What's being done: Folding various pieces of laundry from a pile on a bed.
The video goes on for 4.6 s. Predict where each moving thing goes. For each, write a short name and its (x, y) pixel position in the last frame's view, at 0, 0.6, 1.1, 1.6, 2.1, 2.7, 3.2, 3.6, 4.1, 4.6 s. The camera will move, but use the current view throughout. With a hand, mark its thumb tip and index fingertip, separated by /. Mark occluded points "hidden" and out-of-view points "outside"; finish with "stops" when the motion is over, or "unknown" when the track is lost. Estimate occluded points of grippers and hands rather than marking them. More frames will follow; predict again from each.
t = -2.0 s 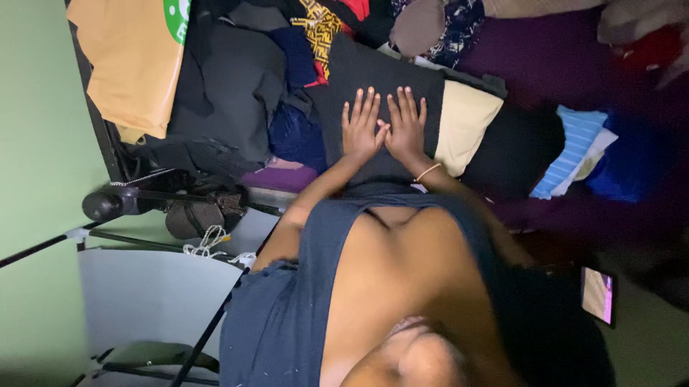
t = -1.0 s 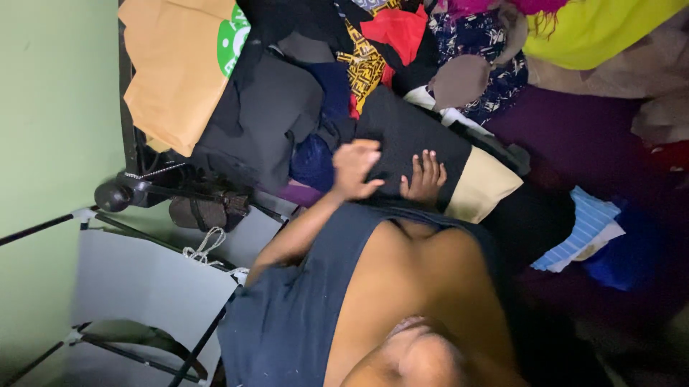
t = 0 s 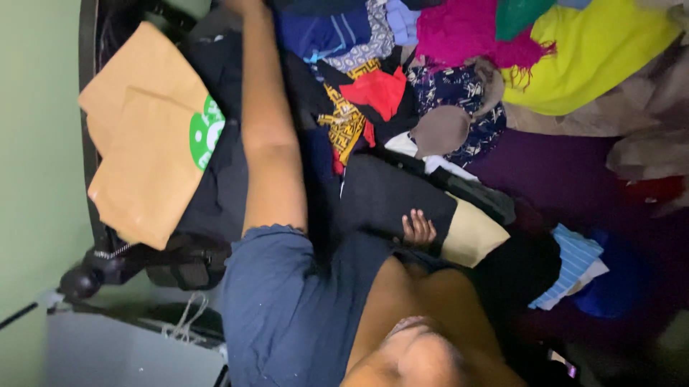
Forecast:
brown buttoned shorts: hidden hidden (380, 87) (411, 318) (420, 375) (559, 219) (498, 233) (385, 226) (378, 204) (382, 227)
right hand: (401, 228)/(405, 213) (415, 244)/(415, 239) (415, 233)/(420, 223) (415, 233)/(424, 215) (429, 219)/(430, 208) (649, 206)/(649, 170) (496, 282)/(490, 258) (396, 276)/(384, 260) (380, 288)/(367, 267) (410, 210)/(415, 214)

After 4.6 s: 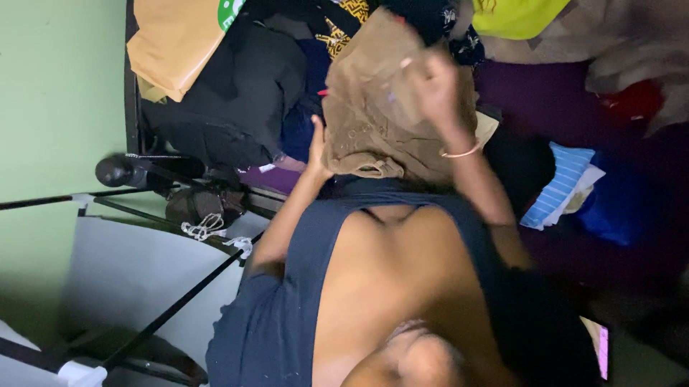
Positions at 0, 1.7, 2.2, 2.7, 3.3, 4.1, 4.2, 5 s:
brown buttoned shorts: (388, 108) (409, 127) (408, 130) (407, 125) (415, 115) (411, 107) stops
left hand: (316, 119)/(346, 112) (277, 7)/(274, 13) (379, 165)/(367, 162) (374, 170)/(367, 163) (397, 111)/(396, 111) (404, 136)/(405, 130) (405, 133)/(403, 127) (401, 128)/(396, 123)
right hand: (409, 68)/(415, 75) (567, 136)/(570, 151) (440, 169)/(452, 162) (410, 120)/(407, 105) (410, 124)/(411, 118) (410, 125)/(408, 115) (411, 125)/(407, 115) (406, 130)/(408, 115)

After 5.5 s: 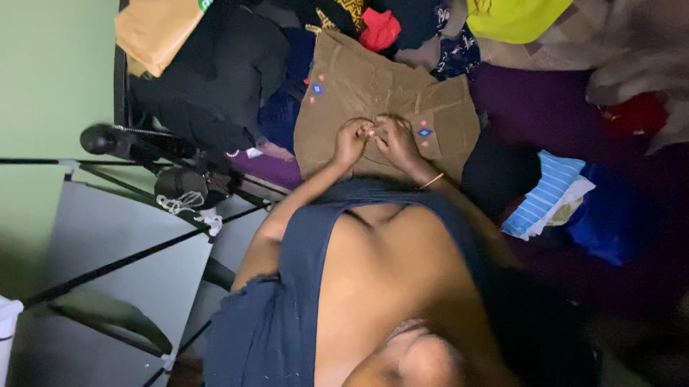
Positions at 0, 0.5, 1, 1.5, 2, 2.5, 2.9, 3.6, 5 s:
brown buttoned shorts: (382, 110) (385, 110) (388, 109) (388, 117) (388, 120) (389, 118) (392, 116) (399, 107) (403, 111)
left hand: (369, 132)/(370, 124) (372, 130)/(371, 129) (376, 129)/(379, 127) (372, 142)/(372, 134) (379, 128)/(377, 134) (376, 114)/(391, 101) (381, 110)/(393, 103) (387, 130)/(394, 122) (385, 120)/(387, 114)
right hand: (375, 137)/(378, 118) (381, 136)/(386, 123) (384, 128)/(395, 115) (392, 126)/(393, 120) (383, 128)/(391, 123) (401, 128)/(404, 118) (396, 119)/(398, 116) (388, 126)/(394, 119) (416, 130)/(416, 122)

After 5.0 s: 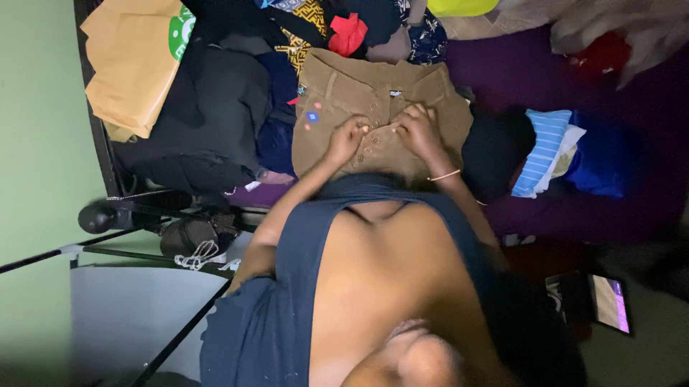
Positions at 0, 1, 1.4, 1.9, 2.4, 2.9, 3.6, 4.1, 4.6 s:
left hand: (364, 128)/(365, 122) (369, 104)/(371, 103) (370, 103)/(373, 103) (376, 124)/(373, 111) (369, 119)/(369, 117) (364, 122)/(370, 116) (370, 119)/(370, 122) (372, 125)/(374, 122) (371, 129)/(369, 125)
right hand: (396, 131)/(393, 123) (378, 116)/(382, 107) (371, 119)/(373, 106) (372, 124)/(371, 111) (371, 119)/(374, 112) (374, 126)/(374, 115) (376, 124)/(373, 112) (374, 126)/(378, 116) (394, 111)/(392, 91)

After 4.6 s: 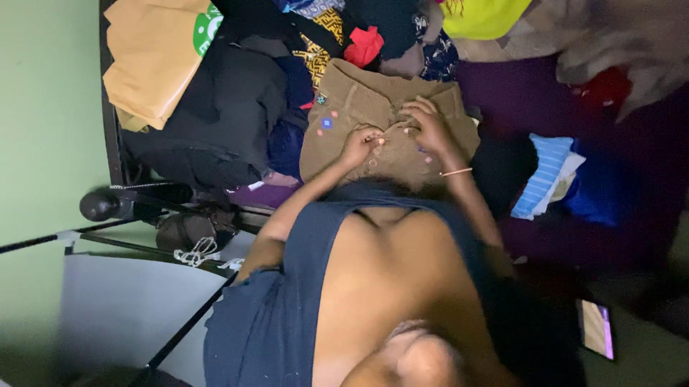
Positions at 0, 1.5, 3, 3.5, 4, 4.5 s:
left hand: (382, 141)/(381, 137) (384, 109)/(387, 96) (385, 140)/(393, 109) (387, 133)/(392, 108) (385, 134)/(392, 111) (382, 132)/(389, 109)
right hand: (408, 126)/(407, 107) (408, 127)/(402, 121) (389, 138)/(394, 128) (392, 127)/(394, 123) (394, 125)/(397, 118) (392, 132)/(396, 118)

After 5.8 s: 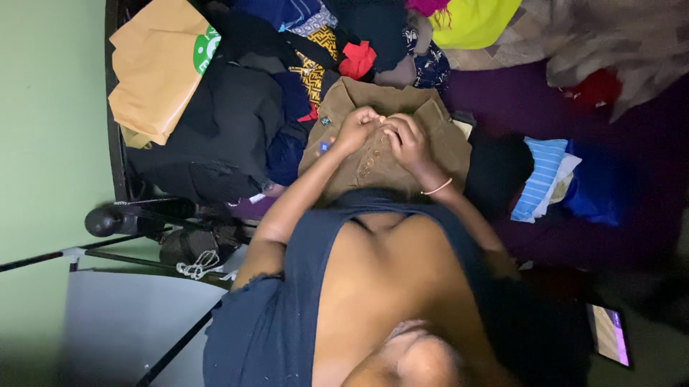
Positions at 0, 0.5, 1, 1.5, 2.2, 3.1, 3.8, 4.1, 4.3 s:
brown buttoned shorts: (384, 144) (385, 143) (386, 141) (385, 138) (386, 139) (388, 143) (388, 140) (418, 139) (430, 137)
left hand: (382, 120)/(380, 123) (383, 125)/(381, 123) (383, 125)/(383, 123) (386, 129)/(384, 125) (384, 127)/(388, 126) (387, 143)/(386, 116) (328, 107)/(324, 89) (329, 119)/(311, 90) (332, 102)/(316, 41)
right hand: (387, 129)/(387, 120) (386, 133)/(393, 123) (386, 134)/(392, 120) (388, 136)/(390, 121) (390, 141)/(392, 131) (399, 127)/(395, 131) (456, 124)/(475, 107) (533, 147)/(557, 145) (574, 126)/(597, 135)

